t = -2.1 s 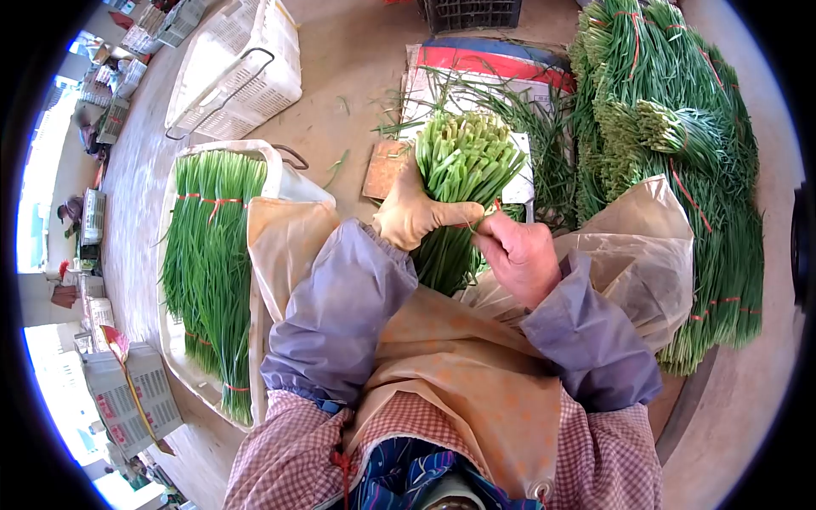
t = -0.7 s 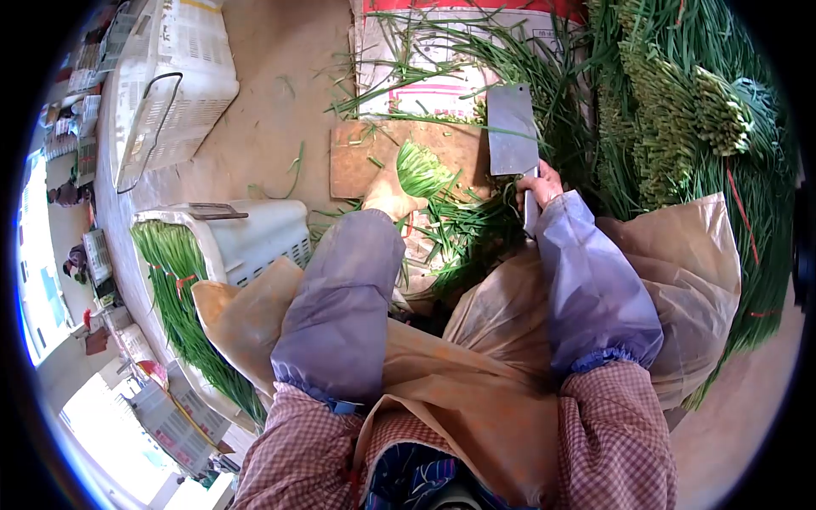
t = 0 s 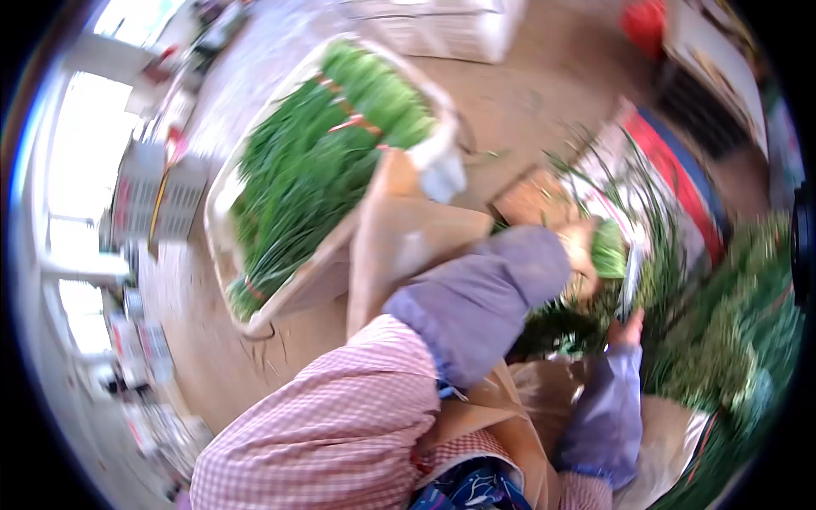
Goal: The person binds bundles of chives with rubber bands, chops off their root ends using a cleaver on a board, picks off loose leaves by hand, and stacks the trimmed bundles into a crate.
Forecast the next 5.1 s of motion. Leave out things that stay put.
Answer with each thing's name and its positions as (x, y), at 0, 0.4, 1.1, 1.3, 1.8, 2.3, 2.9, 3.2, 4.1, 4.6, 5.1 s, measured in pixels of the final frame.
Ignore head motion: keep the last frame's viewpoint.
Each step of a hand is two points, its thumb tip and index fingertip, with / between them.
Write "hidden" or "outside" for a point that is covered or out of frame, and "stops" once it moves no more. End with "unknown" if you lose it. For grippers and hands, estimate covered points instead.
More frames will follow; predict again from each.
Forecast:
tied chive bundle: (589, 270) (646, 241) (252, 153) (263, 214) (285, 237) stops
left hand: (592, 278)/(593, 217) (644, 276)/(601, 175) (257, 276)/(245, 263) (257, 276)/(243, 267) (246, 279)/(233, 269) (193, 270)/(186, 261) (238, 275)/(230, 239) (202, 258)/(201, 251) (216, 295)/(216, 294) (245, 265)/(241, 271) (217, 261)/(224, 265)
right hand: (618, 314)/(637, 300) (588, 304)/(647, 272) (237, 180)/(202, 166) (245, 231)/(220, 224) (258, 255)/(244, 241) (250, 245)/(246, 241) (253, 245)/(237, 218) (266, 243)/(249, 217) stops

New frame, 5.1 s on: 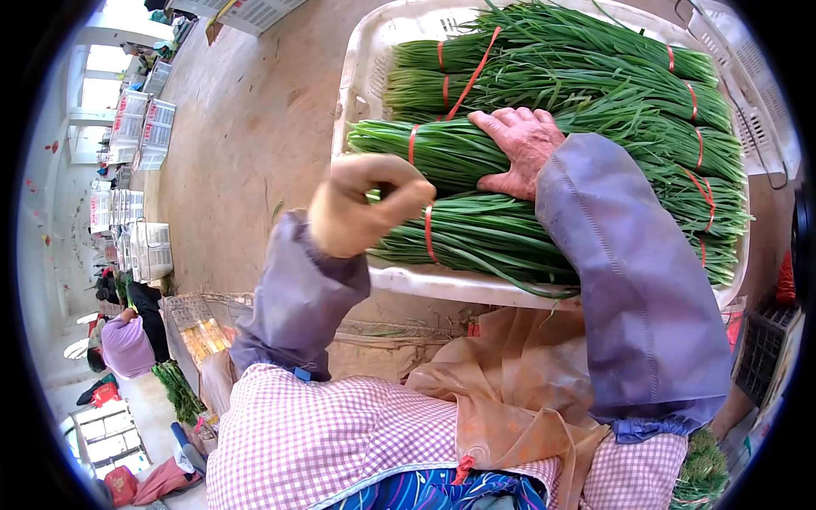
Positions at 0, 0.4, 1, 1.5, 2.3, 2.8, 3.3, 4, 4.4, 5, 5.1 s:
tied chive bundle: (472, 156) (475, 175) (507, 182) stops
left hand: (417, 173)/(419, 184) (453, 154)/(436, 147) (449, 149)/(436, 137) (518, 142)/(536, 115) (518, 163)/(518, 123) stops
right hand: (488, 185)/(476, 116) (489, 203)/(468, 139) (707, 211)/(714, 156) (685, 428)/(689, 419) (680, 234)/(681, 231) (741, 312)/(744, 301) (640, 207)/(646, 216) (609, 201)/(620, 206) (661, 212)/(659, 221) (616, 264)/(620, 249) (596, 249)/(602, 236)

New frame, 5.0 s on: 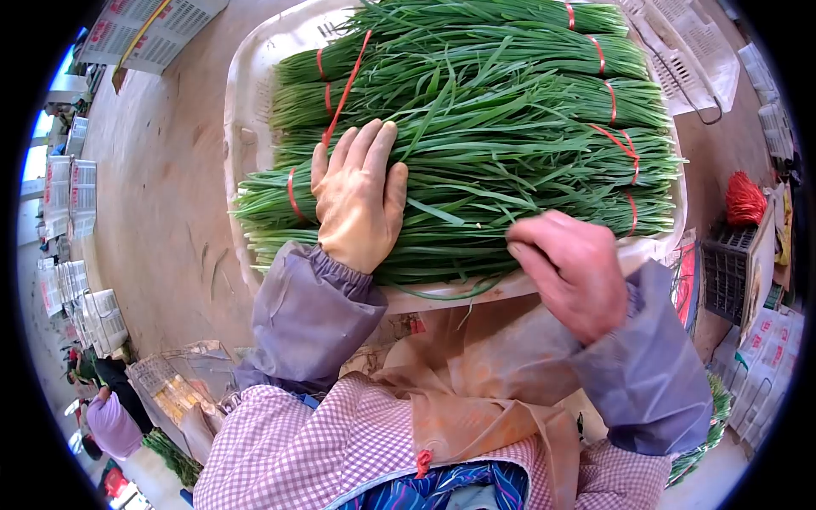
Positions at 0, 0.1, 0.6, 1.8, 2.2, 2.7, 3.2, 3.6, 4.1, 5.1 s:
left hand: (400, 167)/(389, 124) (399, 167)/(389, 124) (399, 165)/(390, 124) (426, 176)/(405, 123) (423, 176)/(404, 122) unknown
right hand: (523, 251)/(524, 235) (500, 237)/(504, 222) (510, 213)/(518, 212) (649, 231)/(652, 235) (562, 161)/(574, 168) (538, 186)/(542, 186) (671, 287)/(670, 281) (597, 183)/(600, 176) (671, 290)/(664, 292) (638, 162)/(638, 141)

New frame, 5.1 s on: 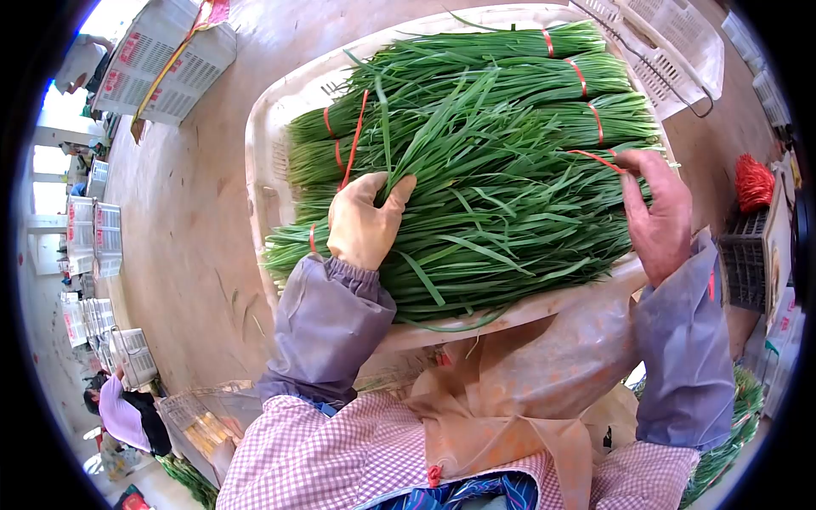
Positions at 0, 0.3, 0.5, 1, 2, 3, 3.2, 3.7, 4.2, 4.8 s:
tied chive bundle: (414, 214) (410, 217) (409, 215) (413, 218) (432, 224) (434, 208) (444, 213) (481, 240) stops
left hand: (413, 182)/(393, 181) (412, 183)/(394, 182) (413, 184)/(395, 182) (413, 188)/(397, 182) (421, 220)/(396, 159) (448, 164)/(446, 151) (484, 205)/(482, 153) (484, 214)/(503, 158) (467, 183)/(496, 139) (654, 449)/(682, 426)
right hand: (617, 182)/(615, 161) (470, 186)/(469, 175) (460, 191)/(462, 179) (516, 155)/(514, 160) (564, 262)/(564, 269) (649, 228)/(649, 218) (634, 227)/(634, 216) (667, 333)/(667, 324) (641, 506)/(646, 501) (672, 476)/(697, 467)

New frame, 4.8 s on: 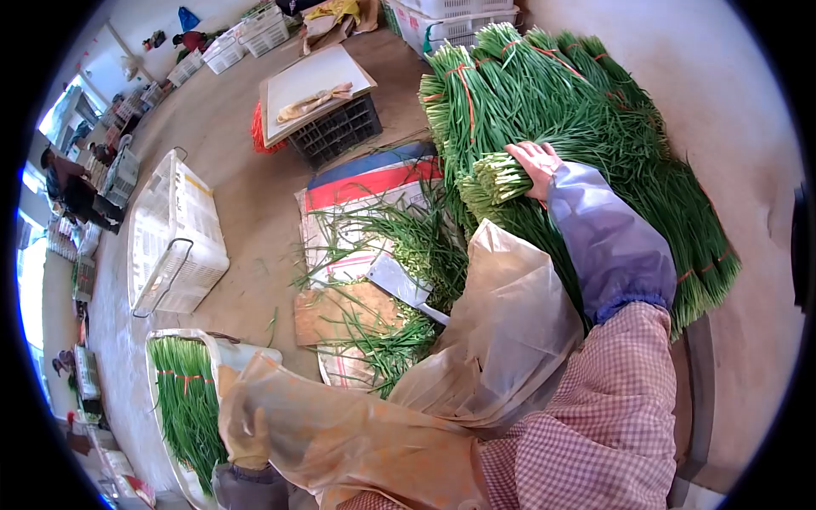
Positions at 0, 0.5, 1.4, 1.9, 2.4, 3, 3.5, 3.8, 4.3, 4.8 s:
tied chive bundle: (542, 159) (305, 292) (204, 444) (205, 446) (217, 433) (230, 421) (232, 424) (230, 422) (245, 415) (239, 414)
left hand: (262, 411)/(240, 387) (282, 357)/(327, 340) (253, 469)/(230, 426) (266, 458)/(229, 419) (269, 452)/(235, 415) (252, 422)/(230, 397) (237, 419)/(232, 402) stops
right hand: (527, 192)/(508, 148) (347, 313)/(318, 269) (287, 460)/(253, 454) (247, 413)/(233, 405) (249, 416)/(240, 415) (275, 424)/(255, 401) (313, 457)/(309, 439) (288, 441)/(275, 423) (276, 411)/(266, 396) (257, 392)/(261, 390)

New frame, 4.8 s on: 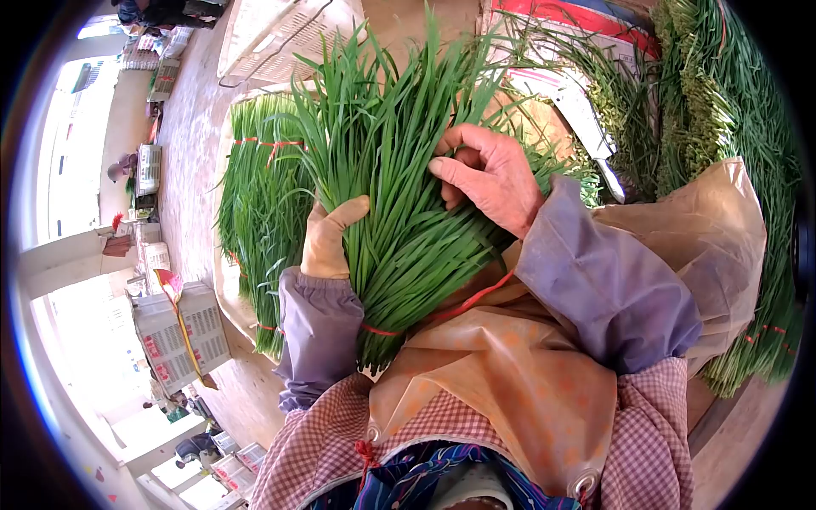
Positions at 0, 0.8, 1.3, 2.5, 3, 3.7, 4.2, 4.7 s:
tied chive bundle: (402, 198) (406, 207) (405, 209) (404, 203) (421, 209) (416, 219) (422, 219) (428, 217)
left hand: (364, 205)/(361, 174) (368, 206)/(356, 168) (372, 205)/(367, 171) (379, 206)/(359, 159) (379, 209)/(359, 160) (376, 209)/(363, 163) (380, 216)/(364, 171) (354, 204)/(349, 181)
right hand: (432, 170)/(435, 168) (455, 204)/(453, 197) (439, 216)/(436, 202) (439, 223)/(435, 221) (534, 151)/(536, 145) (455, 276)/(453, 240) (473, 268)/(466, 236) (481, 278)/(477, 254)

